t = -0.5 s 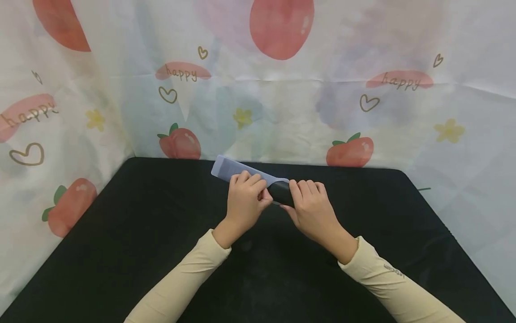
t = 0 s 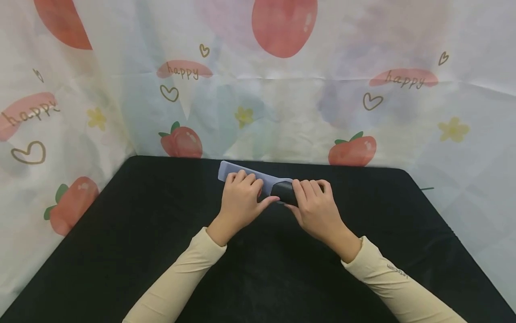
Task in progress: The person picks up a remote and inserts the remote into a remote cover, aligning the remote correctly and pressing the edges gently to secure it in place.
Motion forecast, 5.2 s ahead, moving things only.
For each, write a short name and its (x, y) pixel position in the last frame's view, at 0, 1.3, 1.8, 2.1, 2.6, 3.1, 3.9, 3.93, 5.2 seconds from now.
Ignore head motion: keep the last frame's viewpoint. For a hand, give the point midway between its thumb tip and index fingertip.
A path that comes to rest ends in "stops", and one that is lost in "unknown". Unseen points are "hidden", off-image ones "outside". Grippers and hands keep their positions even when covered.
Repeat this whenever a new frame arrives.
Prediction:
black remote control: (285, 193) (285, 184) (282, 187) (282, 197) (281, 200) (280, 201) (284, 204) stops
translucent blue remote cover: (259, 182) (264, 169) (255, 173) (258, 191) (254, 197) (255, 200) (254, 201) (256, 200) (265, 199)
left hand: (276, 196) (283, 192) (279, 198) (284, 187) (282, 186) (282, 188) (291, 193) (288, 194) (268, 194)
right hand: (300, 191) (298, 187) (294, 188) (296, 197) (294, 199) (293, 202) (300, 203) stops

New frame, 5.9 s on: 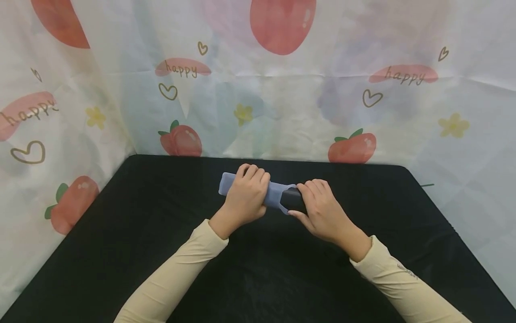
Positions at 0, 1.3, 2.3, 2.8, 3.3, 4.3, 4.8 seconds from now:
translucent blue remote cover: (264, 192) (269, 198) (277, 194) (272, 195) (272, 202) (268, 200) (266, 200)
left hand: (273, 187) (260, 191) (270, 195) (268, 199) (268, 205) (284, 198) (285, 200)
right hand: (302, 198) (305, 202) (320, 194) (317, 199) (320, 210) (313, 201) (310, 202)

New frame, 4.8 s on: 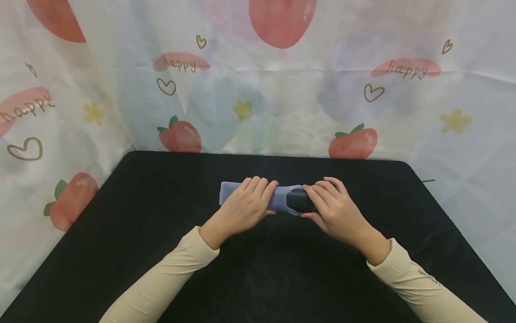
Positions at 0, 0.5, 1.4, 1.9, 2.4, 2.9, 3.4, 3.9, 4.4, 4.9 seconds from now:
black remote control: (277, 198) (274, 201) (271, 194) (273, 186) (270, 188) (272, 190) (276, 194) (273, 189) (273, 202) (258, 200)
translucent blue remote cover: (266, 197) (263, 199) (267, 194) (268, 187) (266, 189) (269, 190) (272, 195) (268, 190) (267, 202) (254, 200)
left hand: (285, 197) (284, 199) (289, 192) (280, 186) (278, 188) (280, 189) (284, 194) (282, 191) (279, 202) (266, 200)
right hand: (311, 199) (306, 202) (312, 204) (315, 199) (312, 200) (308, 208) (320, 204) (313, 208) (318, 216) (310, 216)

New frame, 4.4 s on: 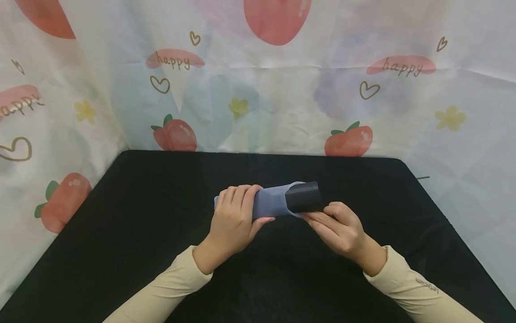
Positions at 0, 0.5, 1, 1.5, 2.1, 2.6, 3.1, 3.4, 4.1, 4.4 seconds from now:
black remote control: (269, 201) (254, 200) (256, 213) (258, 217) (254, 218) (249, 212) (250, 210) (254, 217) (258, 218) (261, 217)
translucent blue remote cover: (264, 202) (251, 200) (253, 212) (255, 216) (252, 218) (248, 212) (250, 210) (254, 217) (258, 218) (261, 217)
left hand: (275, 201) (262, 199) (264, 211) (265, 217) (261, 217) (258, 211) (260, 210) (263, 217) (266, 217) (270, 217)
right hand: (314, 215) (307, 215) (314, 218) (312, 227) (315, 217) (313, 217) (309, 226) (312, 226) (304, 227) (300, 228)

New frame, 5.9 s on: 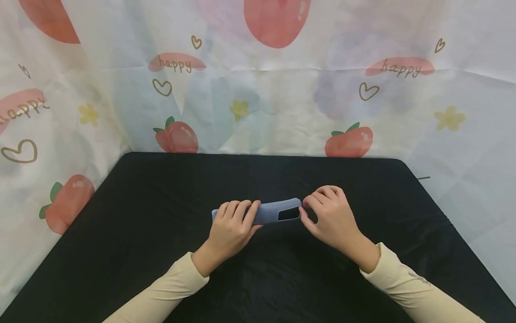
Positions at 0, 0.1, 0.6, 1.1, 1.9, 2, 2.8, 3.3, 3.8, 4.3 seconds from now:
black remote control: (257, 214) (256, 212) (260, 212) (262, 208) (263, 208) (265, 210) (267, 214) (255, 212) (265, 204) (273, 197)
translucent blue remote cover: (257, 214) (256, 212) (260, 212) (262, 208) (263, 208) (265, 210) (267, 214) (255, 212) (265, 204) (273, 197)
left hand: (269, 210) (269, 209) (273, 208) (276, 205) (275, 206) (277, 207) (260, 206) (270, 207) (258, 203) (256, 193)
right hand: (312, 207) (311, 208) (315, 207) (311, 207) (304, 203) (304, 208) (300, 216) (289, 214) (291, 202) (306, 195)

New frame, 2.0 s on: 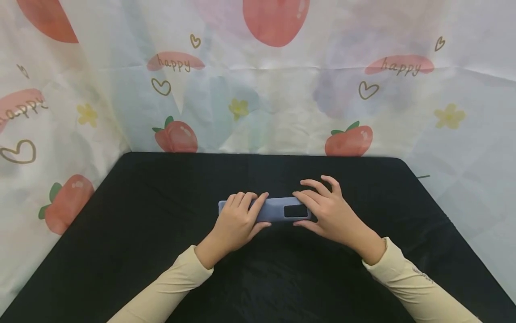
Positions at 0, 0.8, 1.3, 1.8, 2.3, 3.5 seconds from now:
black remote control: (265, 210) (267, 214) (255, 212) (265, 204) (273, 197) (299, 180)
translucent blue remote cover: (265, 210) (267, 214) (255, 212) (265, 204) (273, 197) (299, 180)
left hand: (277, 207) (260, 206) (270, 207) (258, 202) (255, 193) (283, 179)
right hand: (304, 208) (300, 216) (289, 214) (291, 201) (306, 195) (330, 182)

